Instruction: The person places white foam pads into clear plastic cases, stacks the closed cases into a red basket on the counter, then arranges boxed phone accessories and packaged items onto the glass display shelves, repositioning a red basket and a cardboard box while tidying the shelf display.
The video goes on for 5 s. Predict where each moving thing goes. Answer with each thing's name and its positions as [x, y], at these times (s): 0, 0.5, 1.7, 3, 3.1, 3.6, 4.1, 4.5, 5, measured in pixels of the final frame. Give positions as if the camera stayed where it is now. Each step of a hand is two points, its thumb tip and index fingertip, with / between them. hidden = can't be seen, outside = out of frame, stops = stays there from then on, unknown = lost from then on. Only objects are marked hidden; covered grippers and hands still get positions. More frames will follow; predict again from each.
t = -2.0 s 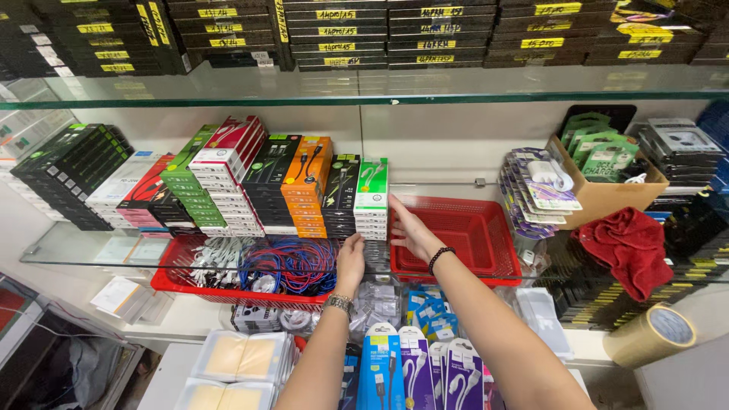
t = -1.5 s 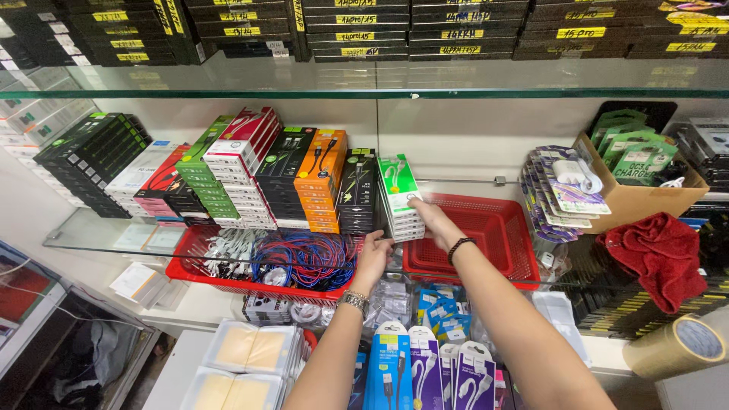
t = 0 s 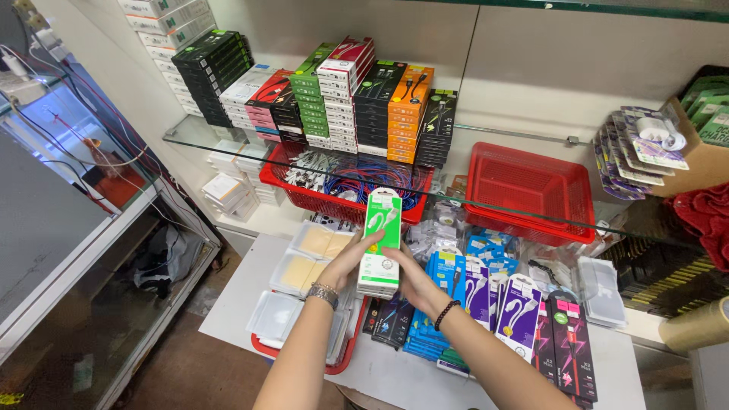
stack of green and white cable boxes: [380, 241] [387, 284] [392, 294] stops
stack of purple and white blister packs: [638, 151] [638, 151] [638, 151] [633, 192] [640, 192] [682, 220] [584, 246] [531, 263] [525, 279]
left hand: [379, 235]/[371, 228] [365, 248]/[367, 244] [572, 260]/[571, 238] [591, 161]/[592, 180] [602, 161]/[613, 180] [619, 188]/[640, 203] [535, 225]/[550, 237] [500, 243]/[502, 241] [481, 248]/[484, 250]
right hand: [387, 249]/[387, 237] [392, 288]/[394, 282] [633, 241]/[624, 239] [663, 189]/[617, 198] [655, 181]/[607, 190] [668, 210]/[621, 212] [574, 248]/[551, 242] [524, 252]/[509, 244] [504, 264]/[485, 257]

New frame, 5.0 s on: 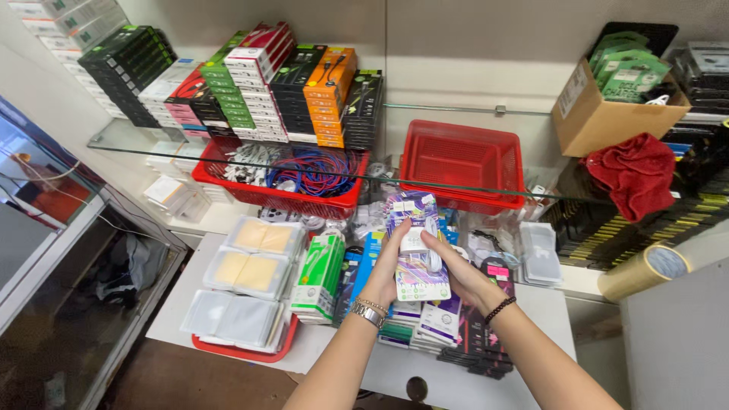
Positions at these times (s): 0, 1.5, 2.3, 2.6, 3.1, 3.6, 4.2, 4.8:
stack of purple and white blister packs: [418, 247] [528, 323] [535, 314] stops
red cloth: [633, 172] [633, 172] [573, 183] [514, 249] [476, 252] [484, 265] [554, 182] [695, 195]
cardboard box of green charger packs: [618, 100] [618, 100] [618, 100] [618, 100] [618, 100] [618, 100] [618, 100] [605, 117]
left hand: [406, 222]/[416, 223] [505, 312]/[500, 295] [421, 264]/[419, 255] [441, 252]/[439, 245] [418, 247]/[413, 234] [423, 251]/[428, 245] [434, 203]/[442, 199] [577, 102]/[543, 108]
right hand: [428, 236]/[418, 230] [521, 299]/[536, 291] [567, 200]/[586, 188] [513, 252]/[506, 228] [467, 243]/[464, 236] [485, 261]/[484, 250] [523, 195]/[547, 172] [658, 201]/[668, 191]

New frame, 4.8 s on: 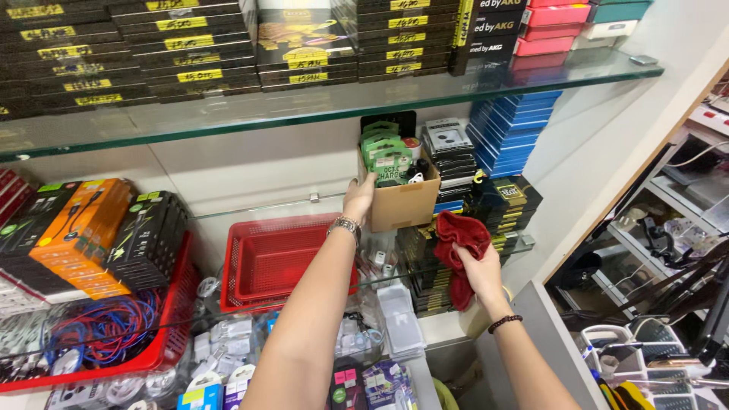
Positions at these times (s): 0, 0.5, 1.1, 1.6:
red cloth: [460, 248] [430, 234] [399, 233] [399, 233]
cardboard box of green charger packs: [398, 182] [378, 195] [290, 206] [291, 217]
left hand: [374, 174]/[355, 180] [351, 188]/[347, 194] [338, 176]/[321, 153] [428, 150]/[447, 159]
right hand: [455, 246]/[460, 234] [426, 236]/[427, 218] [468, 184]/[470, 185] [479, 168]/[467, 172]

